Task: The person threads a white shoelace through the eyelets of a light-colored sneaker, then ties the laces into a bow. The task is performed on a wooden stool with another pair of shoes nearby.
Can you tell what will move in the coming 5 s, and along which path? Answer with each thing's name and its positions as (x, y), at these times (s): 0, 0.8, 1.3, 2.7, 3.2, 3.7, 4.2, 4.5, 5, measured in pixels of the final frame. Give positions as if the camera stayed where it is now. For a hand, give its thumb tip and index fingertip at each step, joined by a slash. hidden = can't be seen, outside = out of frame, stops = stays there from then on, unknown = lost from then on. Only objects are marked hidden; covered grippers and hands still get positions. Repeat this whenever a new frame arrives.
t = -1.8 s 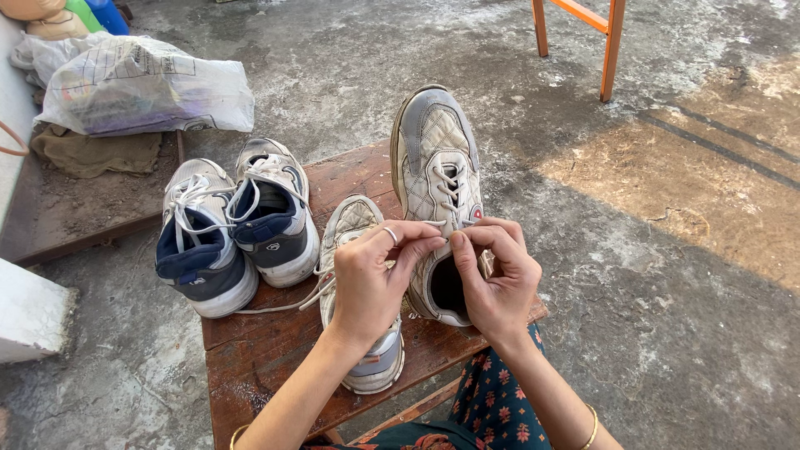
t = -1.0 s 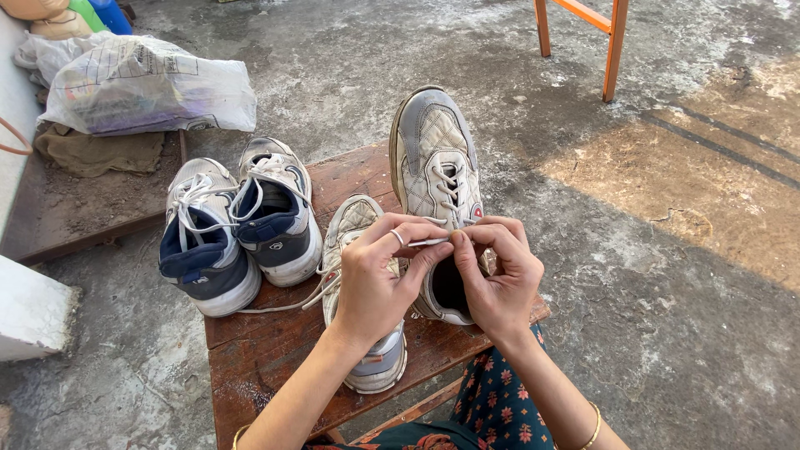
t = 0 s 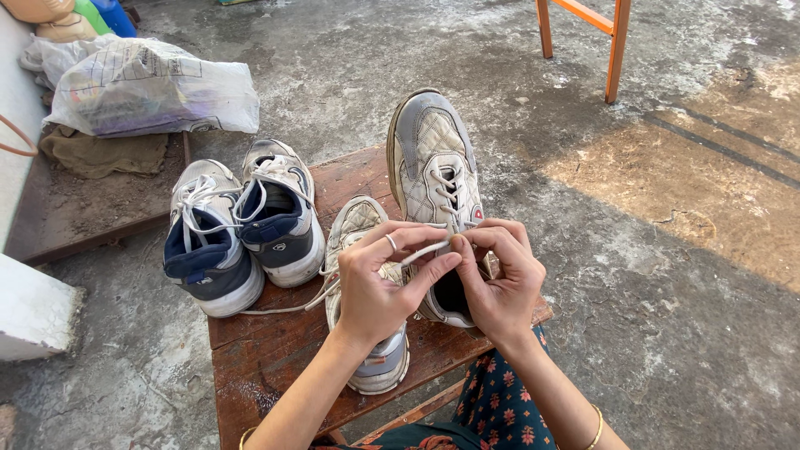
white shoelace: (430, 247) (421, 232) (421, 233) (415, 241) (405, 228) (411, 244) (398, 239) (375, 229) (396, 240)
left hand: (447, 257)/(441, 236) (412, 231)/(413, 224) (447, 253)/(441, 244) (441, 244)/(438, 234) (414, 230)/(411, 227) (445, 248)/(438, 232) (422, 242)/(414, 234) (378, 224)/(374, 223) (439, 255)/(424, 234)

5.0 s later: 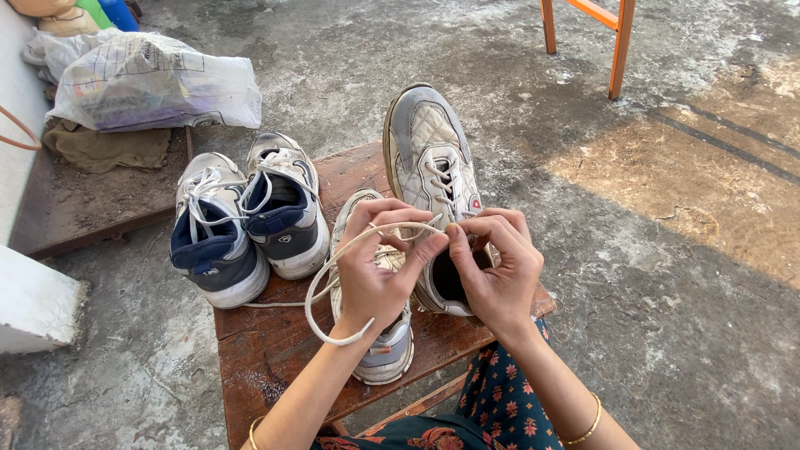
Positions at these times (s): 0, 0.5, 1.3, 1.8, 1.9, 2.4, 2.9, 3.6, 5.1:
cream and grey quilted sneaker: (436, 194) (436, 196) (438, 196) (436, 196) (436, 195) (432, 196) (438, 193) (439, 193) (455, 237)
white shoelace: (400, 225) (399, 225) (401, 225) (401, 221) (400, 220) (394, 217) (404, 216) (399, 219) (417, 233)
left hand: (441, 239)/(427, 218) (426, 225)/(420, 218) (441, 239)/(427, 222) (427, 227)/(423, 226) (424, 226)/(419, 225) (415, 220)/(410, 224) (441, 233)/(439, 227) (417, 226)/(420, 235) (404, 235)/(387, 245)
right hand: (452, 230)/(458, 226) (450, 230)/(454, 228) (451, 231)/(457, 228) (450, 231)/(455, 228) (449, 230)/(455, 227) (448, 231)/(454, 225) (453, 230)/(463, 224) (466, 229)/(477, 228) (442, 229)/(433, 222)

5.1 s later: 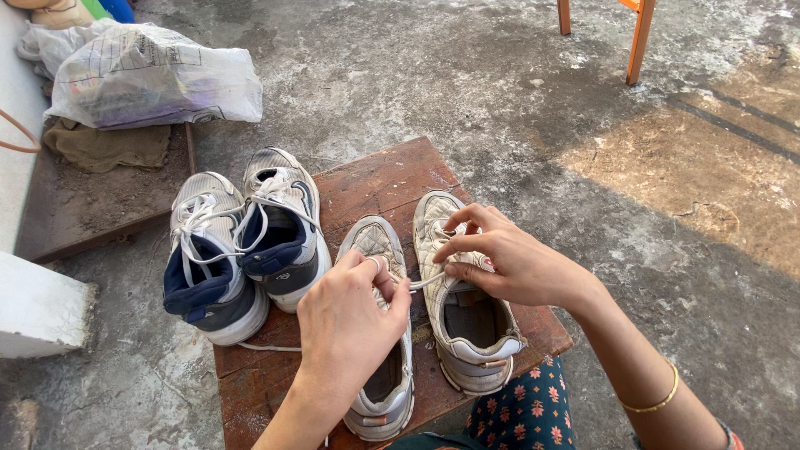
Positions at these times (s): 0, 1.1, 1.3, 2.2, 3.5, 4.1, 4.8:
cream and grey quilted sneaker: (462, 288) (464, 294) (463, 295) (463, 295) (457, 265) (439, 245) (443, 248)
white shoelace: (419, 283) (414, 199) (444, 204) (449, 228) (464, 244) (458, 253) (458, 252)
left hand: (404, 286)/(386, 296) (418, 139)/(443, 166) (444, 193)/(447, 204) (448, 223)/(444, 188) (465, 252)/(461, 244) (470, 270)/(465, 260) (459, 264)/(455, 250)
right hand: (448, 275)/(437, 263) (434, 260)/(432, 252) (450, 233)/(427, 199) (470, 225)/(451, 191) (488, 252)/(486, 233) (490, 259)/(503, 224) (479, 275)/(507, 274)

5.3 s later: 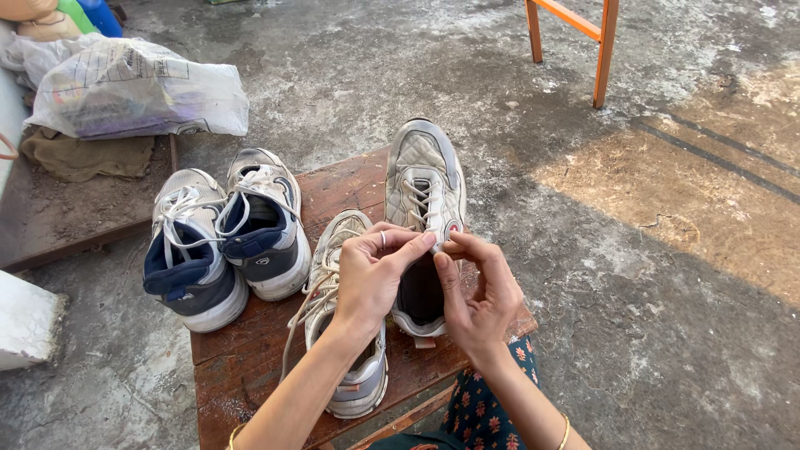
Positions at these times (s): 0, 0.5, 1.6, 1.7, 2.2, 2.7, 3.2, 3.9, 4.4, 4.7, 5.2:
cream and grey quilted sneaker: (425, 226) (425, 215) (419, 214) (417, 214) (418, 217) (417, 218) (416, 218) (417, 218) (417, 217) (414, 219) (414, 255)
white shoelace: (430, 230) (431, 234) (444, 241) (441, 239) (432, 247) (447, 241) (429, 246) (439, 246) (449, 236) (435, 241) (444, 247)
left hand: (430, 238)/(432, 240) (427, 245)/(428, 246) (422, 250)/(422, 246) (422, 251)/(422, 247) (424, 251)/(424, 248) (423, 249)/(423, 249) (422, 251)/(422, 246) (424, 251)/(422, 248) (424, 250)/(423, 247) (421, 248)/(423, 246) (422, 252)/(419, 252)
right hand: (441, 255)/(455, 233) (439, 249)/(445, 239) (471, 242)/(464, 235) (443, 262)/(457, 225) (444, 256)/(444, 244) (476, 235)/(479, 228) (439, 258)/(434, 239) (460, 243)/(459, 234) (466, 232)/(470, 220) (435, 258)/(431, 236) (454, 246)/(452, 240)

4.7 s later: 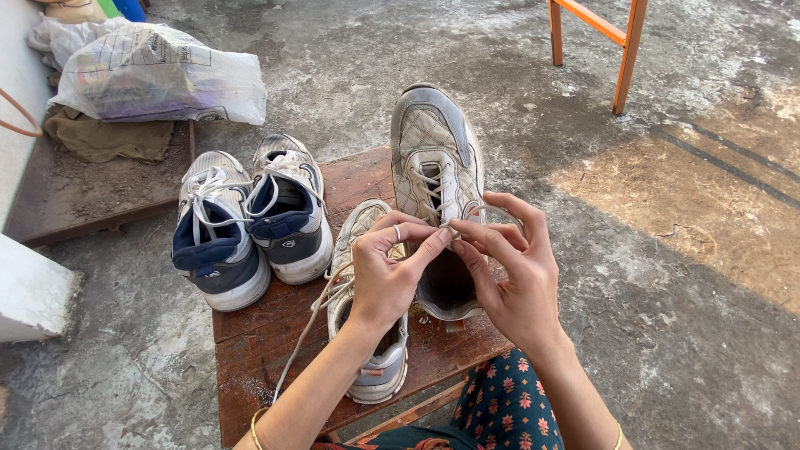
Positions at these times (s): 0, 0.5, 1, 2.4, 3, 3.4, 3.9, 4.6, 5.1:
cream and grey quilted sneaker: (440, 205) (437, 242) (441, 265) (448, 255) stops
white shoelace: (460, 229) (466, 236) (464, 245) (471, 241) (472, 236) (468, 242) (464, 240) (463, 241) (471, 238)
left hand: (444, 235)/(445, 234) (443, 240)/(440, 240) (451, 245)/(447, 243) (446, 254)/(447, 240) stops
right hand: (459, 245)/(456, 223) (476, 235)/(475, 229) (465, 255)/(457, 235) (486, 233)/(484, 233) (478, 255)/(462, 240) (484, 238)/(477, 235) (464, 251)/(456, 234) (476, 235)/(475, 233) (491, 227)/(486, 228)

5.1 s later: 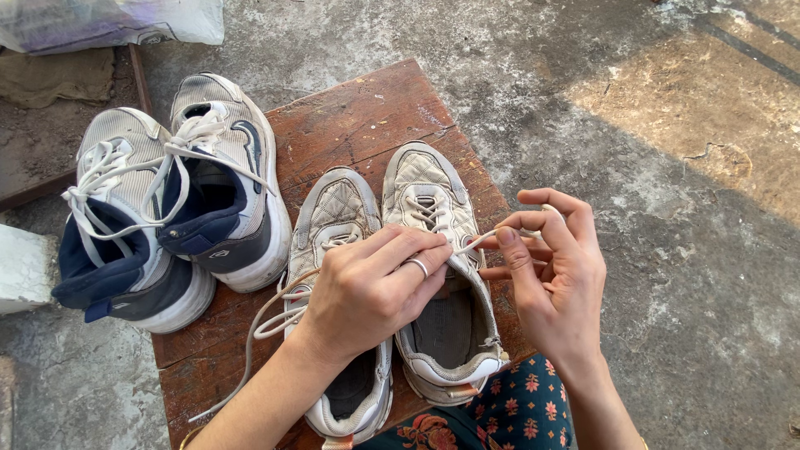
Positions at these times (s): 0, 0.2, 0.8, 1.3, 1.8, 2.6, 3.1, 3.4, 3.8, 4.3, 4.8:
white shoelace: (479, 239) (468, 243) (469, 248) (471, 243) (446, 244) (445, 242) (454, 247) (462, 248) (464, 249) (457, 250) (468, 248)
left hand: (441, 265)/(446, 249) (440, 266)/(445, 249) (441, 261)/(450, 245) (443, 257)/(450, 246) (441, 266)/(428, 245) (440, 264)/(439, 257) (440, 261)/(449, 247) (440, 263)/(447, 250) (438, 265)/(448, 251) (437, 270)/(446, 257) (439, 274)/(442, 267)
right hand: (506, 225)/(500, 224) (471, 259)/(464, 235) (481, 250)/(477, 239) (495, 238)/(492, 235) (460, 254)/(461, 238) (473, 263)/(462, 240) (474, 261)/(470, 240) (488, 255)/(485, 236) (486, 257)/(480, 238) (482, 261)/(473, 239) (497, 243)/(491, 236)

